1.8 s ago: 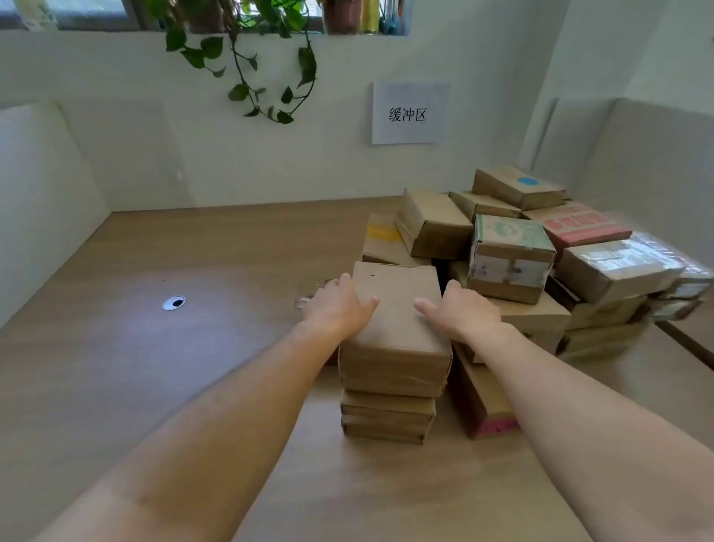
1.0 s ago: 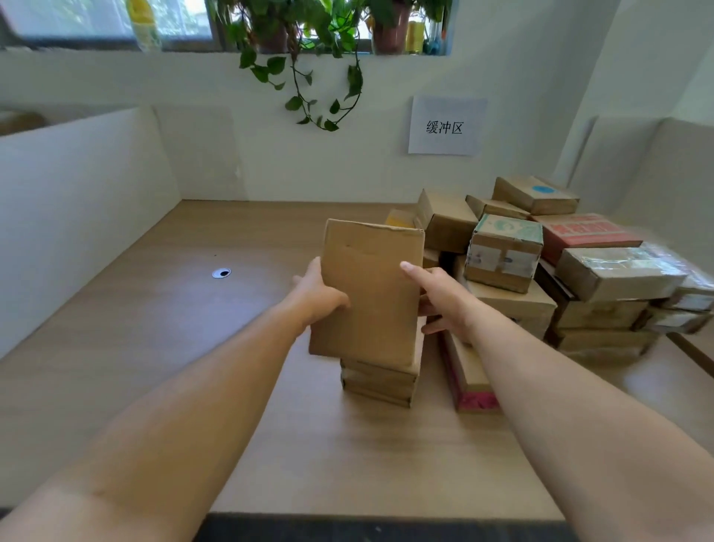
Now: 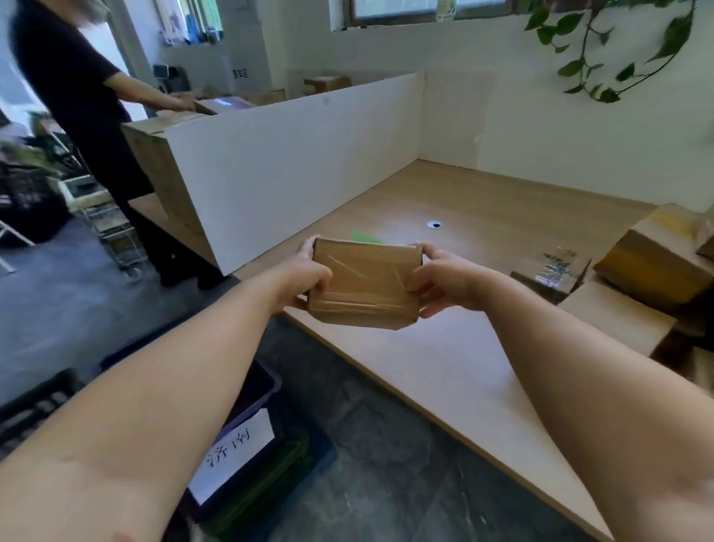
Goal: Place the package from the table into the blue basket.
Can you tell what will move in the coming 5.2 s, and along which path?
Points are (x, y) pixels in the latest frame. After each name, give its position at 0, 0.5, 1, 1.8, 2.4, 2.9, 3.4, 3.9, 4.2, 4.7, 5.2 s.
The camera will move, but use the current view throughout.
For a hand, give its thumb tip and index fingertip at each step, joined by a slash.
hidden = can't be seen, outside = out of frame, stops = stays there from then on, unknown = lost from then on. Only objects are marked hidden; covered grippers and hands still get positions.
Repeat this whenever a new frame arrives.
plain cardboard box with green note: (365, 283) (228, 313) (132, 306) (180, 370) (173, 396) (161, 392) stops
left hand: (326, 286)/(327, 236) (172, 311)/(161, 308) (83, 360)/(49, 313) (161, 397)/(138, 379) (158, 418)/(140, 406) (159, 404)/(149, 394) (157, 374)/(142, 360) (221, 340)/(206, 311) (309, 357)/(288, 318) (524, 422)/(491, 356) (656, 445)/(619, 369)
right hand: (410, 288)/(403, 254) (235, 300)/(246, 288) (145, 333)/(144, 285) (197, 373)/(190, 346) (193, 401)/(187, 379) (193, 387)/(188, 365) (176, 369)/(189, 340) (238, 339)/(258, 308) (324, 359)/(344, 320) (547, 420)/(572, 371) (689, 457)/outside

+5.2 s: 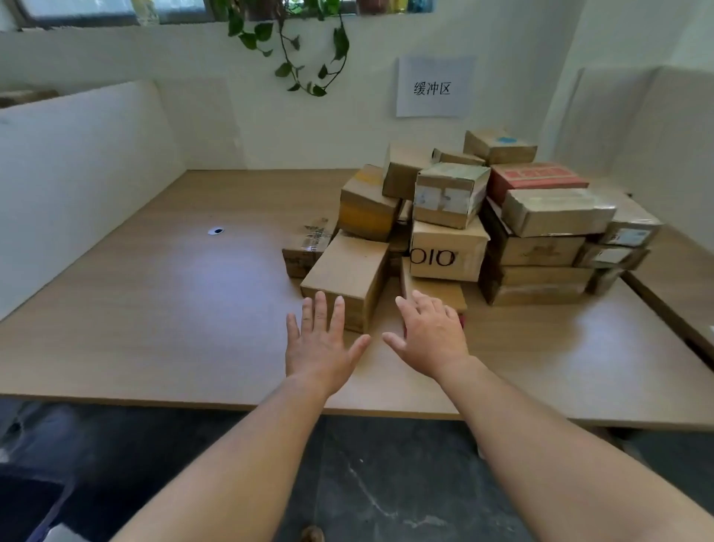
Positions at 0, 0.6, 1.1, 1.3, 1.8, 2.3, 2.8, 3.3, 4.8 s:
cardboard box with green note and label marked 77: (347, 277) (347, 277) (353, 283) (350, 289) (334, 308) (233, 324) (164, 352) outside outside
left hand: (366, 331)/(337, 291) (327, 267)/(306, 243) (333, 268)/(314, 246) (333, 283)/(308, 257) (317, 314)/(294, 287) (161, 271)/(175, 306) (108, 374)/(52, 338) outside outside
right hand: (382, 329)/(397, 291) (347, 280)/(378, 259) (350, 275)/(384, 258) (347, 282)/(385, 262) (336, 298)/(362, 287) (256, 247)/(262, 290) (184, 326)/(193, 287) outside outside

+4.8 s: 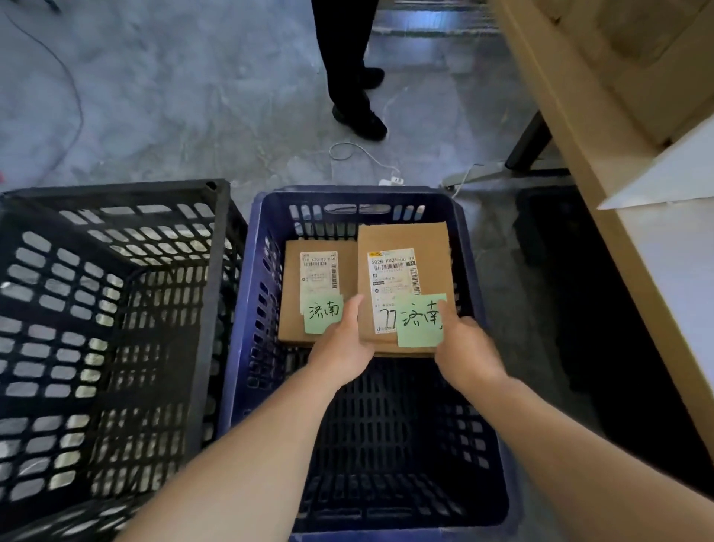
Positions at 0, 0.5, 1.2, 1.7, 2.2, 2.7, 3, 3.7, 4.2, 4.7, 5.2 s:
cardboard box with green note and label marked 77: (405, 287) (395, 284) (392, 290) (397, 319) stops
left hand: (367, 343)/(361, 289) (369, 331)/(363, 286) (357, 324)/(353, 284) (368, 449)/(346, 351) unknown
right hand: (447, 340)/(439, 298) (412, 333)/(428, 294) (401, 342)/(396, 308) (388, 437)/(438, 367) unknown

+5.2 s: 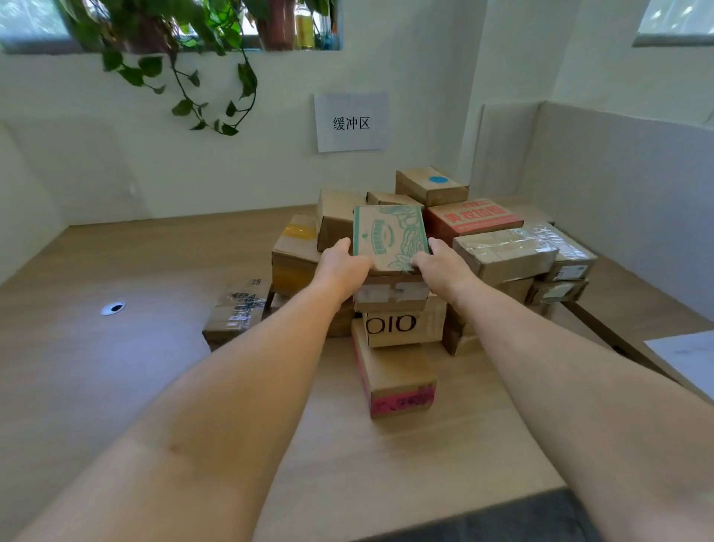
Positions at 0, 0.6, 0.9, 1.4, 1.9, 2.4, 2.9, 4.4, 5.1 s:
small green-printed box with yellow note: (390, 255) (274, 383) (169, 486) outside outside outside outside outside outside
left hand: (369, 261)/(347, 236) (252, 434)/(230, 400) outside/(83, 494) outside unknown
right hand: (413, 254)/(412, 249) (310, 416)/(303, 345) (174, 495)/(186, 456) outside outside outside outside outside outside

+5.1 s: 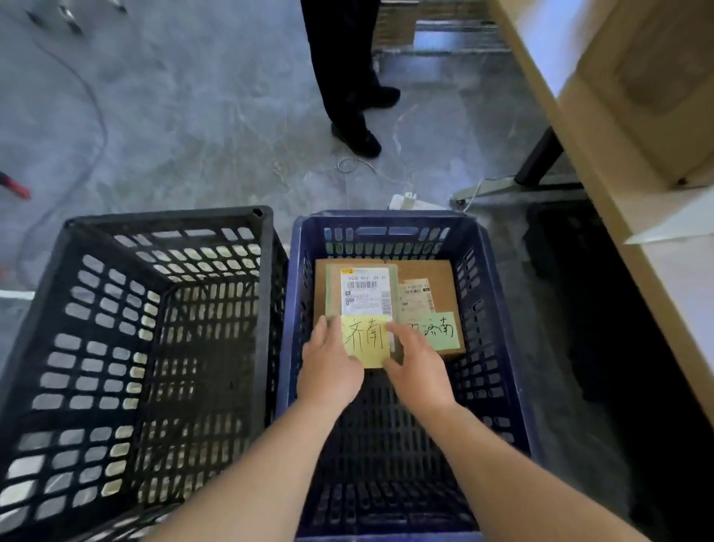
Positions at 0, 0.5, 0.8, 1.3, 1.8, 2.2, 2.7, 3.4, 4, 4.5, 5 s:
small green-printed box with yellow note: (363, 311) (341, 269) stops
left hand: (342, 355)/(338, 308) (328, 314)/(325, 277) (329, 323)/(319, 275) (483, 535)/(445, 408) unknown
right hand: (387, 355)/(385, 318) (365, 306)/(363, 276) (393, 327)/(390, 308) (519, 540)/(575, 451) unknown

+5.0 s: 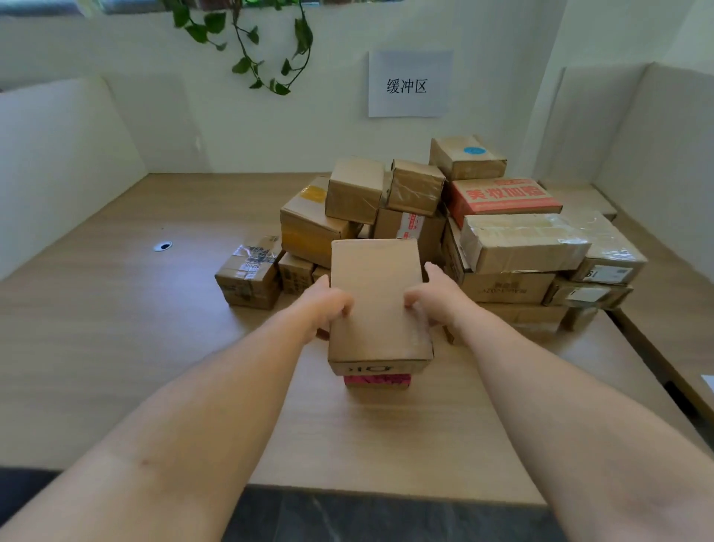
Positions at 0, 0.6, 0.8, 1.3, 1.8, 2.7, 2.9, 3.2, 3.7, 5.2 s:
cardboard box printed OIO: (378, 305) (256, 333) (193, 337) outside outside outside outside outside outside outside
left hand: (347, 311)/(339, 286) (185, 279)/(205, 320) (120, 329)/(127, 340) outside outside outside outside outside outside outside
right hand: (404, 297)/(420, 267) (267, 255)/(289, 279) (216, 305)/(225, 309) outside outside outside outside outside outside outside

